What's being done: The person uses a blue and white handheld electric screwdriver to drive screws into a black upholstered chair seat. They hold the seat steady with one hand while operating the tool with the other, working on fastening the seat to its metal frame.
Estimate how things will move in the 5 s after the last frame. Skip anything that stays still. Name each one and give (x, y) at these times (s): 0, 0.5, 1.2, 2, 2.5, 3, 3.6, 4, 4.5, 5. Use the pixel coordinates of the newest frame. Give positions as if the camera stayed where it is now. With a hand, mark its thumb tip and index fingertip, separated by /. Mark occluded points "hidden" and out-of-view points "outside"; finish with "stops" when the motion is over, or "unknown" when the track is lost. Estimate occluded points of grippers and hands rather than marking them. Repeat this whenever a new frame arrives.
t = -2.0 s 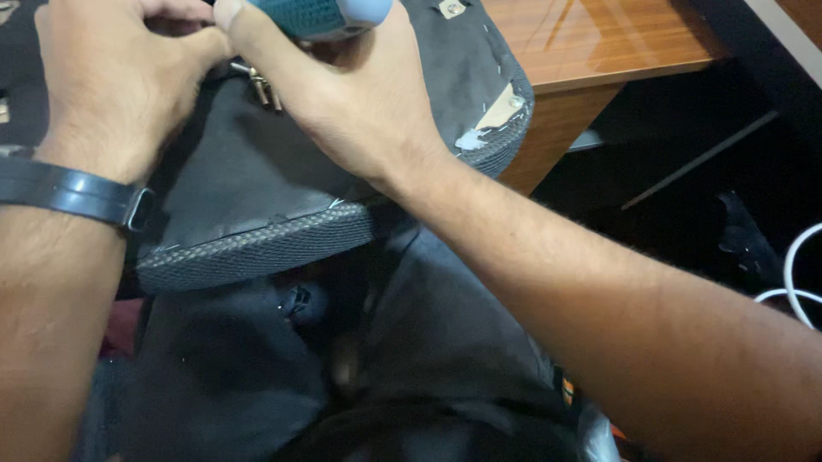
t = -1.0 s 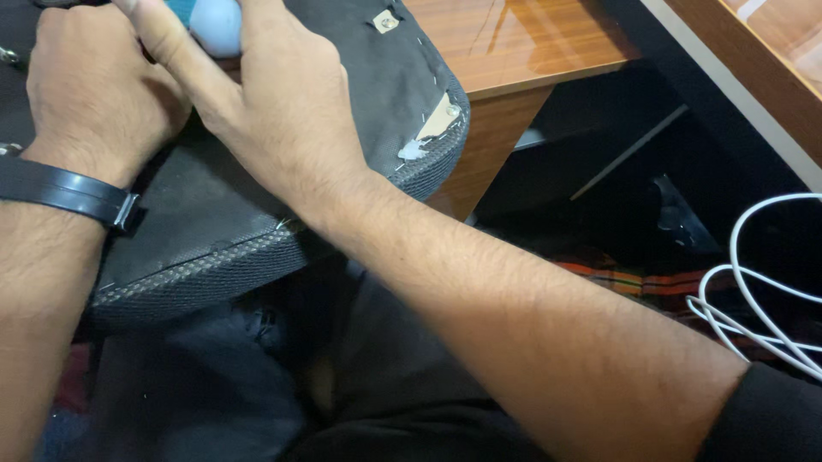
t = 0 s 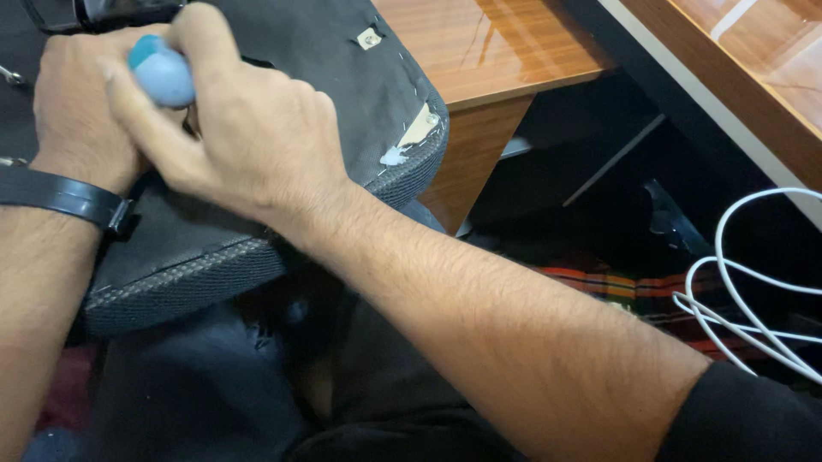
blue and teal screwdriver: (162, 72) (129, 73) (152, 87) (121, 83) (145, 102) (125, 63) (130, 68) (147, 80) (135, 34) (137, 80)
left hand: (186, 72)/(176, 67) (161, 88)/(155, 85) (181, 83)/(168, 73) (171, 78)/(156, 81) (175, 82)/(155, 86) (177, 73)/(165, 83) (179, 80)/(165, 92) (183, 92)/(167, 82) (180, 74)/(169, 86) (176, 77)/(167, 96)
right hand: (107, 73)/(188, 58) (92, 105)/(127, 27) (117, 111)/(130, 35) (101, 116)/(118, 27) (112, 123)/(128, 47) (124, 112)/(119, 22) (109, 105)/(115, 19) (100, 109)/(118, 5) (117, 88)/outside (116, 117)/(127, 30)

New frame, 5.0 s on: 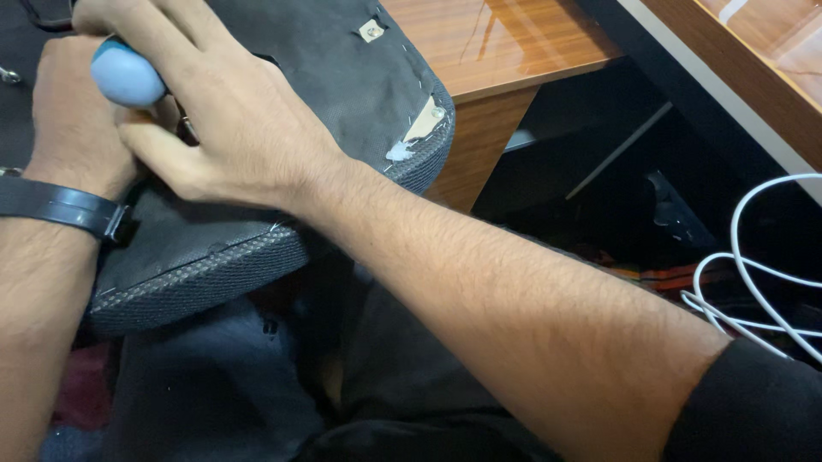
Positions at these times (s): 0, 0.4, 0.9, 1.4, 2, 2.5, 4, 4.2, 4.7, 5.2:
blue and teal screwdriver: (126, 72) (163, 68) (156, 93) (149, 95) (154, 82) (172, 83) (158, 78) (161, 83) (152, 94) (164, 60)
left hand: (169, 70)/(159, 90) (185, 79)/(175, 76) (191, 85)/(178, 78) (186, 84)/(172, 71) (187, 97)/(168, 93) (192, 95)/(178, 86) (210, 89)/(196, 76) (192, 87)/(177, 85) (207, 105)/(194, 79) (208, 100)/(194, 88)
right hand: (104, 110)/(115, 20) (105, 92)/(148, 9) (98, 122)/(152, 48) (131, 138)/(133, 49) (107, 107)/(158, 30) (108, 105)/(184, 37) (104, 100)/(153, 43) (106, 103)/(150, 31) (105, 132)/(153, 46) (132, 99)/(172, 23)

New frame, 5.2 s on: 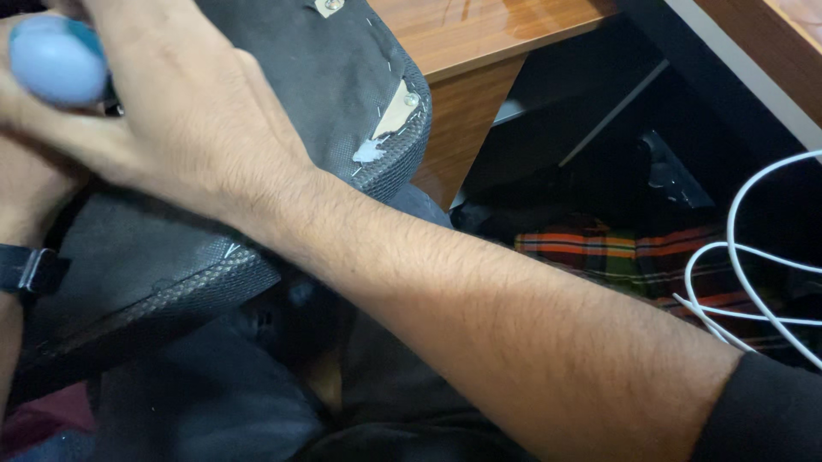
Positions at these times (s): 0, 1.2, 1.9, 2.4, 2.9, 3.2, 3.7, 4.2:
blue and teal screwdriver: (58, 59) (73, 80) (71, 73) (85, 55) (31, 57) outside (20, 70) outside
left hand: (137, 100)/(119, 86) (102, 82)/(89, 66) (107, 83)/(88, 82) (95, 74)/(83, 76) (114, 73)/(96, 65) (111, 77)/(98, 59) (119, 75)/(104, 76) (114, 69)/(93, 67)
right hand: (21, 110)/(63, 12) outside/(45, 33) outside/(20, 53) outside/(59, 38) outside/(25, 8) outside outside outside

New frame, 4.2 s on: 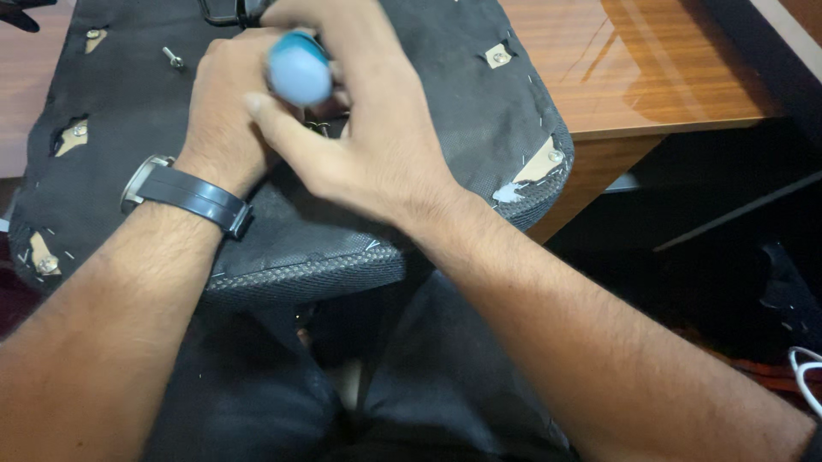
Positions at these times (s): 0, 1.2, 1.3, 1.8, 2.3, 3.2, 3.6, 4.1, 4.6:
blue and teal screwdriver: (299, 69) (270, 65) (299, 63) (314, 70) (320, 66) (287, 71) (277, 72) (277, 65) (280, 58)
left hand: (325, 76)/(311, 71) (302, 75)/(302, 66) (320, 76)/(309, 62) (324, 81)/(320, 63) (313, 76)/(310, 75) (318, 72)/(300, 72) (307, 73)/(290, 72) (297, 77)/(292, 69) (297, 72)/(291, 73)
right hand: (261, 92)/(293, 14) (260, 97)/(290, 20) (257, 98)/(308, 25) (263, 97)/(324, 34) (267, 90)/(328, 42) (264, 106)/(307, 36) (276, 117)/(276, 28) (269, 106)/(284, 19) (274, 101)/(288, 25)

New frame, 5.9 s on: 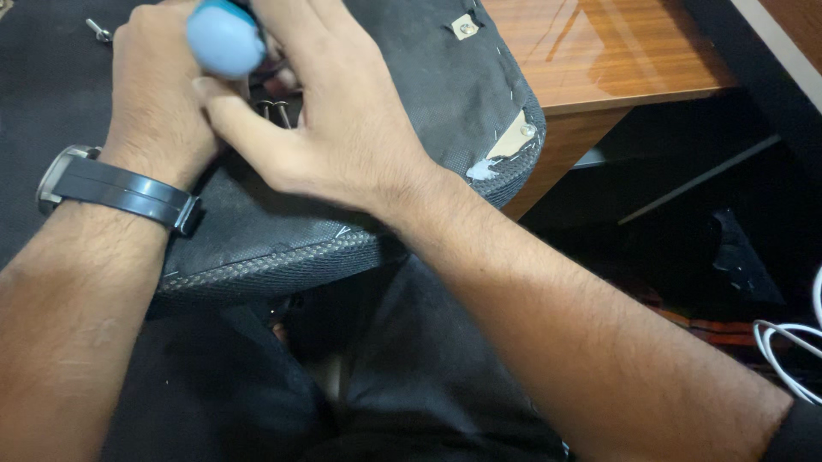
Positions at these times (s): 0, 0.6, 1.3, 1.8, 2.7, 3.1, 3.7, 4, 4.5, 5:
blue and teal screwdriver: (226, 38) (223, 39) (222, 46) (225, 35) (217, 47) (267, 35) (265, 28) (236, 24) (225, 29) (223, 55)
left hand: (265, 50)/(258, 45) (266, 31)/(253, 41) (258, 50)/(256, 44) (249, 52)/(255, 44) (268, 53)/(254, 50) (259, 60)/(260, 41) (266, 47)/(256, 38) (250, 52)/(251, 40) (256, 57)/(247, 46) (262, 54)/(247, 50)
right hand: (217, 92)/(242, 11) (204, 86)/(244, 17) (198, 97)/(231, 12) (206, 82)/(237, 16) (218, 98)/(228, 13) (205, 69)/outside (211, 69)/(271, 3) (196, 63)/(246, 1) (197, 70)/(238, 36) (227, 97)/(227, 7)

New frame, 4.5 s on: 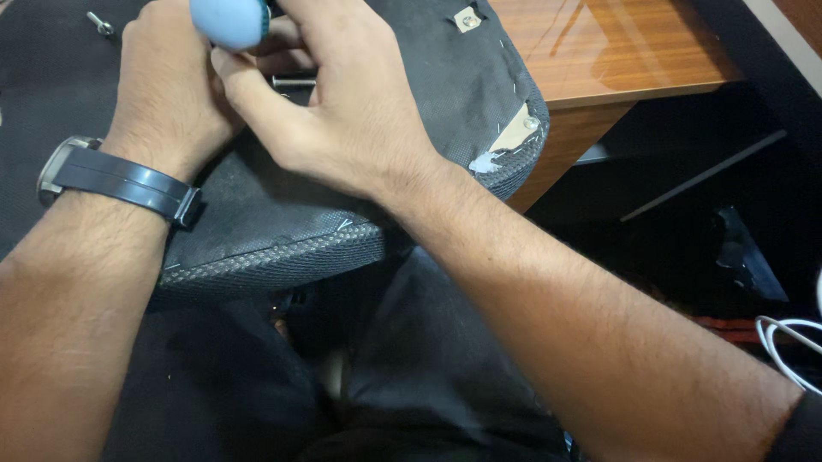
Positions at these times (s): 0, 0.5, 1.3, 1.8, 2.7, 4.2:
blue and teal screwdriver: (230, 18) (228, 45) (246, 49) (269, 48) (240, 54) (185, 45)
left hand: (260, 49)/(251, 38) (266, 46)/(251, 42) (267, 56)/(248, 48) (281, 61)/(269, 33) (283, 52)/(279, 40) (253, 41)/(244, 29)
right hand: (201, 59)/(243, 25) (232, 88)/outside (249, 99)/outside (213, 74)/(272, 1) (209, 109)/(260, 3) (201, 100)/(216, 8)

